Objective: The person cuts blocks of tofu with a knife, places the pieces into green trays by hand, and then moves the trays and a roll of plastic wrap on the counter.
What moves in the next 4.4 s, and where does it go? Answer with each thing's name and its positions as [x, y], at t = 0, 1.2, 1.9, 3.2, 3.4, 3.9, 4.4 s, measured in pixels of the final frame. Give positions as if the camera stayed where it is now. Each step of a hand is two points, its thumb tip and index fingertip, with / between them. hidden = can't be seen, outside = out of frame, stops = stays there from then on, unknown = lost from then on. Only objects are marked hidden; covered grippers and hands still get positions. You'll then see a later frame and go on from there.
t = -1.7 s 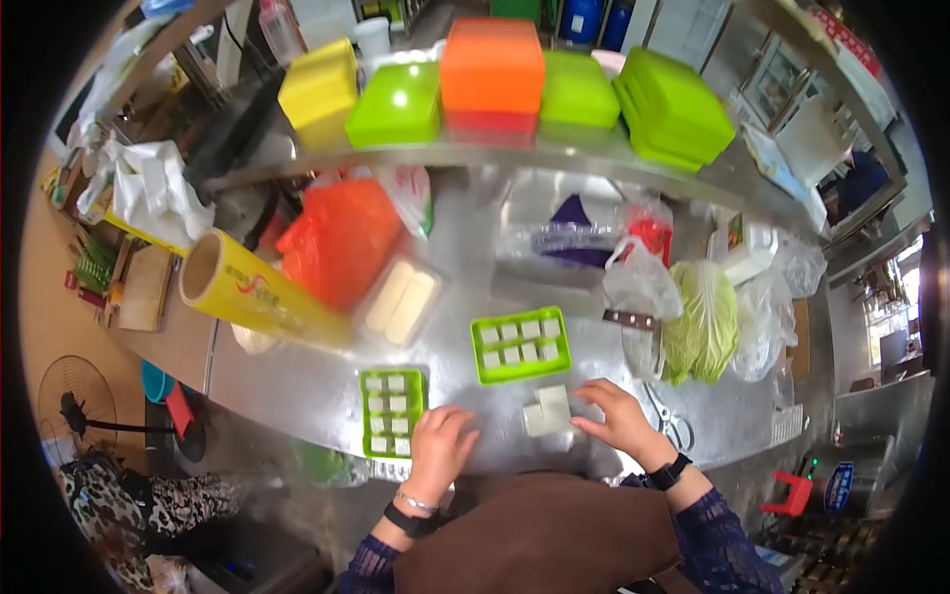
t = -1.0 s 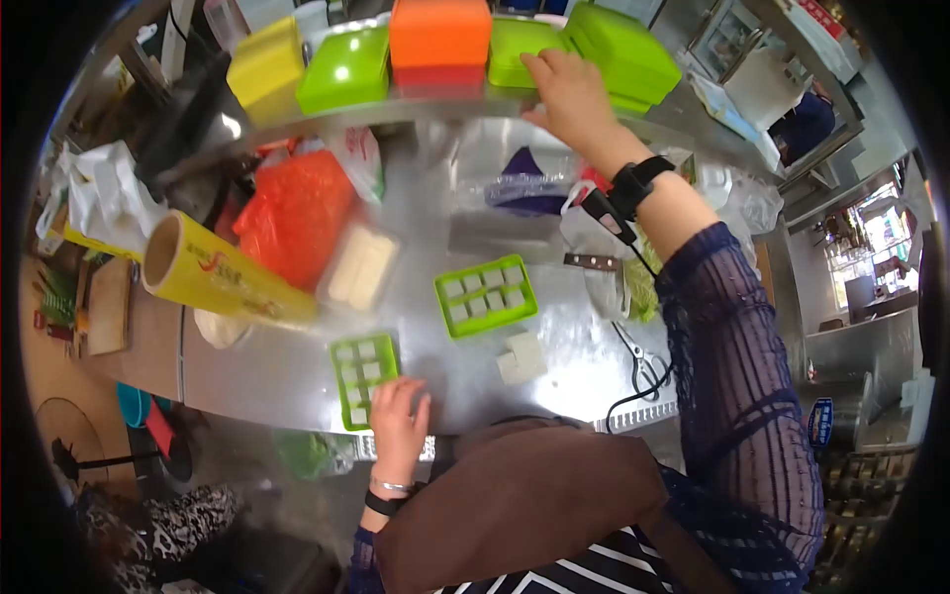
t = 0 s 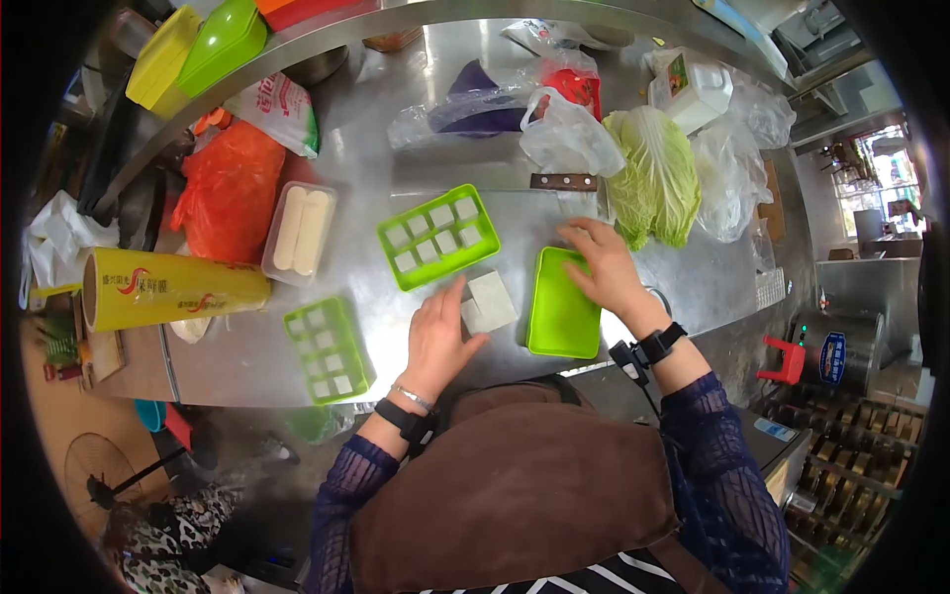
white tofu cube: [493, 321] [519, 323] [561, 267] stops
white tofu cube: [508, 313] [536, 318] [576, 273] hidden hidden [592, 272] [591, 270]
left hand: [481, 337]/[461, 279] [452, 348]/[431, 286] [430, 351]/[420, 306] [433, 354]/[428, 321] [432, 353]/[427, 320] [431, 352]/[427, 320] [427, 355]/[420, 324]
right hand: [571, 262]/[564, 231] [532, 325]/[537, 280] [578, 283]/[577, 256] [569, 281]/[567, 258] [567, 281]/[568, 258] [594, 284]/[592, 259] [562, 296]/[561, 262]

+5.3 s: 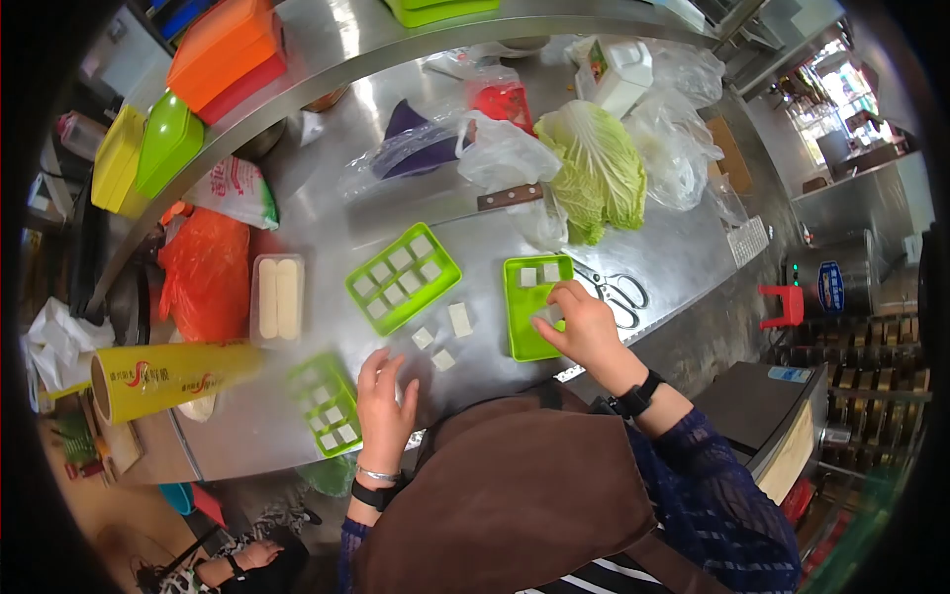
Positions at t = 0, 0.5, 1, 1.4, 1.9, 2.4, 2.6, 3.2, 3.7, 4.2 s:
white tofu cube: [457, 312] [457, 312] [457, 312] [457, 312] [457, 312] [454, 309] [495, 310] [533, 329] hidden hidden
white tofu cube: [462, 327] [462, 327] [462, 327] [462, 327] [462, 327] [462, 327] [462, 327] [462, 327] [462, 327] [528, 334]
right hand: [535, 322]/[549, 301] [537, 321]/[538, 299] [554, 314]/[555, 294] [555, 314]/[553, 295] [528, 335]/[517, 313] [467, 317]/[452, 306] [508, 323]/[499, 301] [537, 340]/[539, 327] [492, 356]/[482, 337] [532, 346]/[531, 323]

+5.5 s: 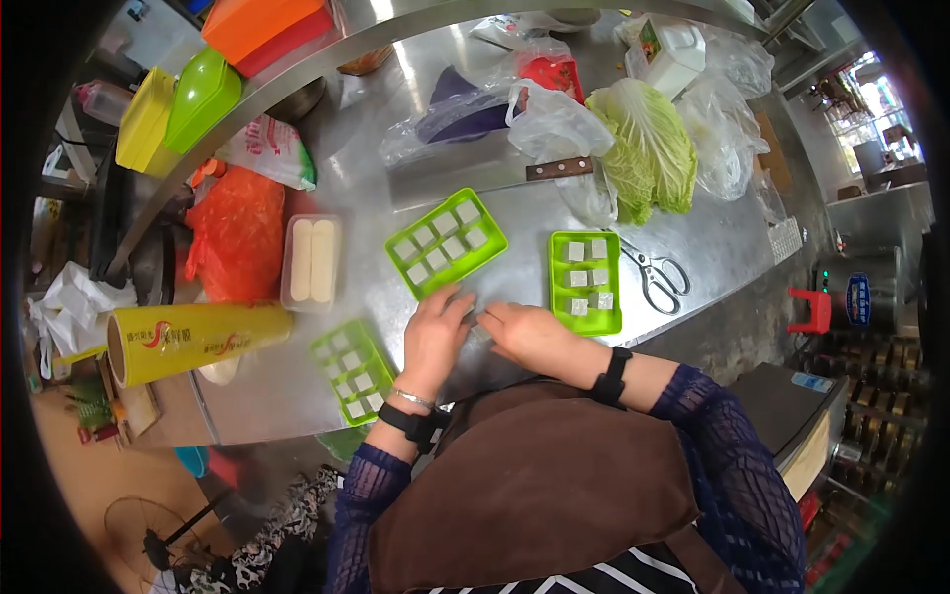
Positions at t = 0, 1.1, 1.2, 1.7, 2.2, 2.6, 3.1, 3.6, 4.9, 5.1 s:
white tofu cube: [481, 330] [612, 323] [615, 324] [613, 324] [611, 324] [611, 324] [613, 324] [608, 323] stops
white tofu cube: [466, 315] [567, 338] [558, 342] [531, 353] [573, 333] [581, 326] stops
left hand: [464, 326]/[470, 298] [561, 349]/[572, 325] [553, 354]/[562, 330] [529, 366]/[530, 343] [564, 346]/[574, 325] [574, 338]/[583, 322] [575, 334]/[581, 321] [574, 336]/[580, 325] [574, 289]/[579, 270] [572, 289]/[577, 269]
right hand: [496, 343]/[487, 329] [623, 335]/[627, 314] [624, 325]/[630, 305] [585, 316]/[593, 306] [635, 307]/[649, 301] [663, 326]/[672, 327] [620, 339]/[628, 318] [611, 336]/[615, 319] [607, 286]/[609, 271] [605, 285]/[607, 270]

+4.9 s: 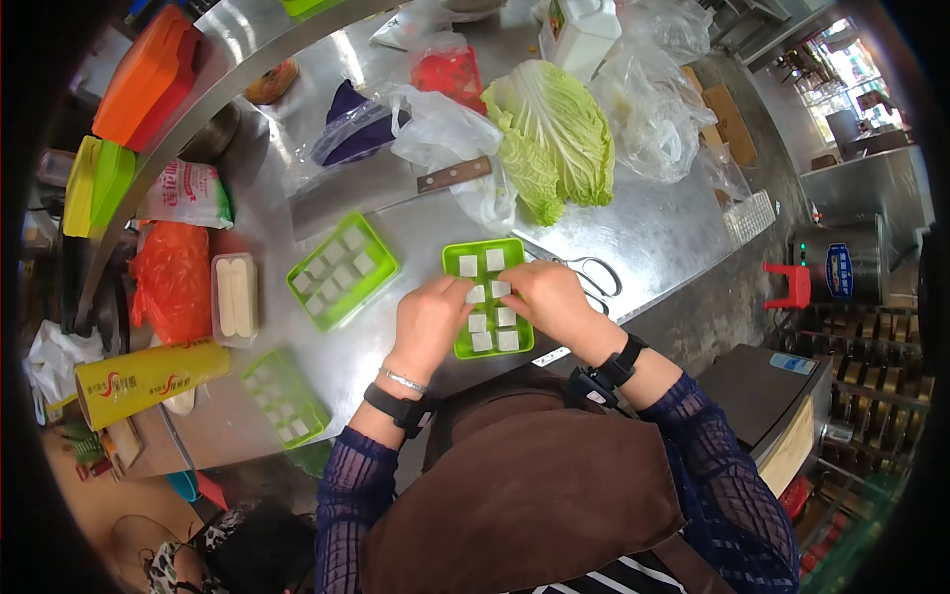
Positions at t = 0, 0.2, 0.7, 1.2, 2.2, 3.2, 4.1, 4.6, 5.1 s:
left hand: [468, 308]/[469, 287] [467, 307]/[469, 286] [463, 332]/[483, 317] [466, 331]/[477, 309] [461, 342]/[466, 320] [472, 357]/[473, 336] [467, 333]/[455, 318] stops
right hand: [507, 301]/[507, 284] [505, 299]/[506, 282] [524, 324]/[507, 310] [518, 325]/[508, 305] [530, 317]/[511, 297] [513, 351]/[514, 336] [517, 354]/[526, 333] stops

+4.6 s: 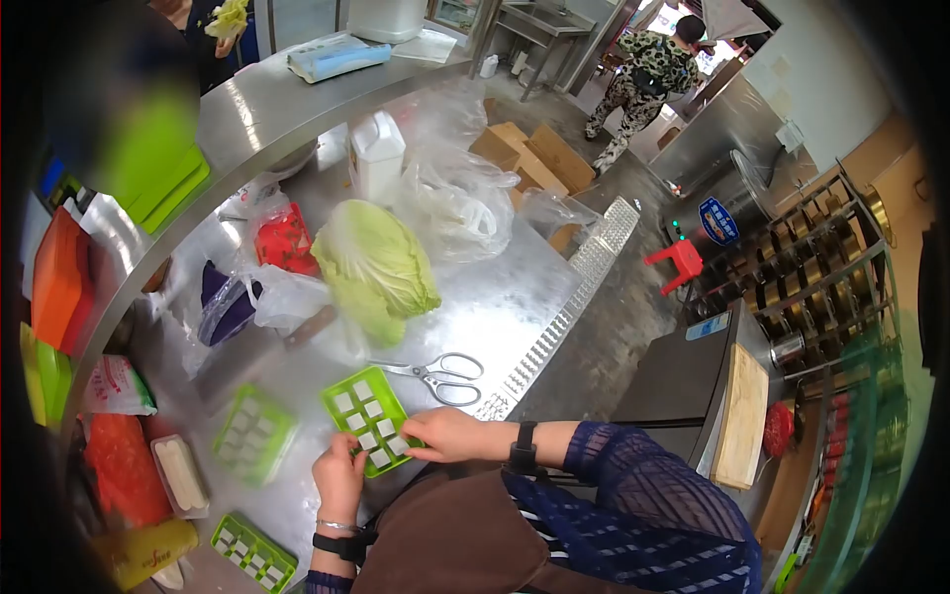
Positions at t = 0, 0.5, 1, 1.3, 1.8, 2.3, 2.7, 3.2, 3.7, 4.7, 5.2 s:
green plastic tray: [371, 420] [371, 420] [371, 420] [371, 420] [351, 442] [326, 475] stops
left hand: [364, 454]/[350, 443] [364, 454]/[352, 443] [351, 450]/[335, 430] [359, 473]/[341, 453] [318, 476]/[314, 465] [256, 491]/[240, 482] [253, 472]/[233, 455] [257, 464]/[238, 448] stops
right hand: [410, 455]/[410, 437] [412, 452]/[414, 439] [410, 418]/[403, 405] [412, 401]/[401, 378] [383, 419]/[386, 413] [324, 434]/[309, 422] [276, 428]/[260, 422] [271, 433]/[252, 421] [270, 440]/[256, 428] [271, 445]/[263, 429] [266, 437]/[257, 429]

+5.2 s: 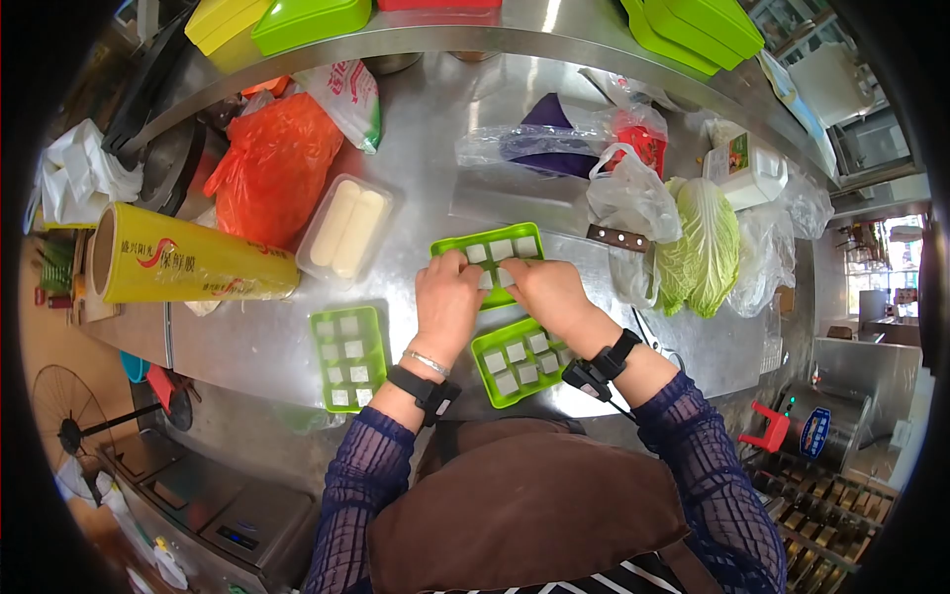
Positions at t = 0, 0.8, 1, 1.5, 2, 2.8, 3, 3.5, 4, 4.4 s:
left hand: [482, 295]/[477, 278] [434, 313]/[423, 280] [446, 309]/[438, 278] [477, 301]/[481, 273] [464, 298]/[470, 273] [457, 334]/[449, 308] [462, 339]/[452, 313] [482, 346]/[463, 324] [466, 364]/[463, 347] [449, 395]/[443, 382]
right hand: [513, 286]/[511, 272] [555, 283]/[557, 273] [548, 287]/[554, 279] [521, 304]/[518, 275] [520, 302]/[530, 285] [542, 309]/[556, 294] [554, 315]/[569, 300] [583, 335]/[595, 319] [601, 356]/[609, 337] [667, 435]/[671, 434]

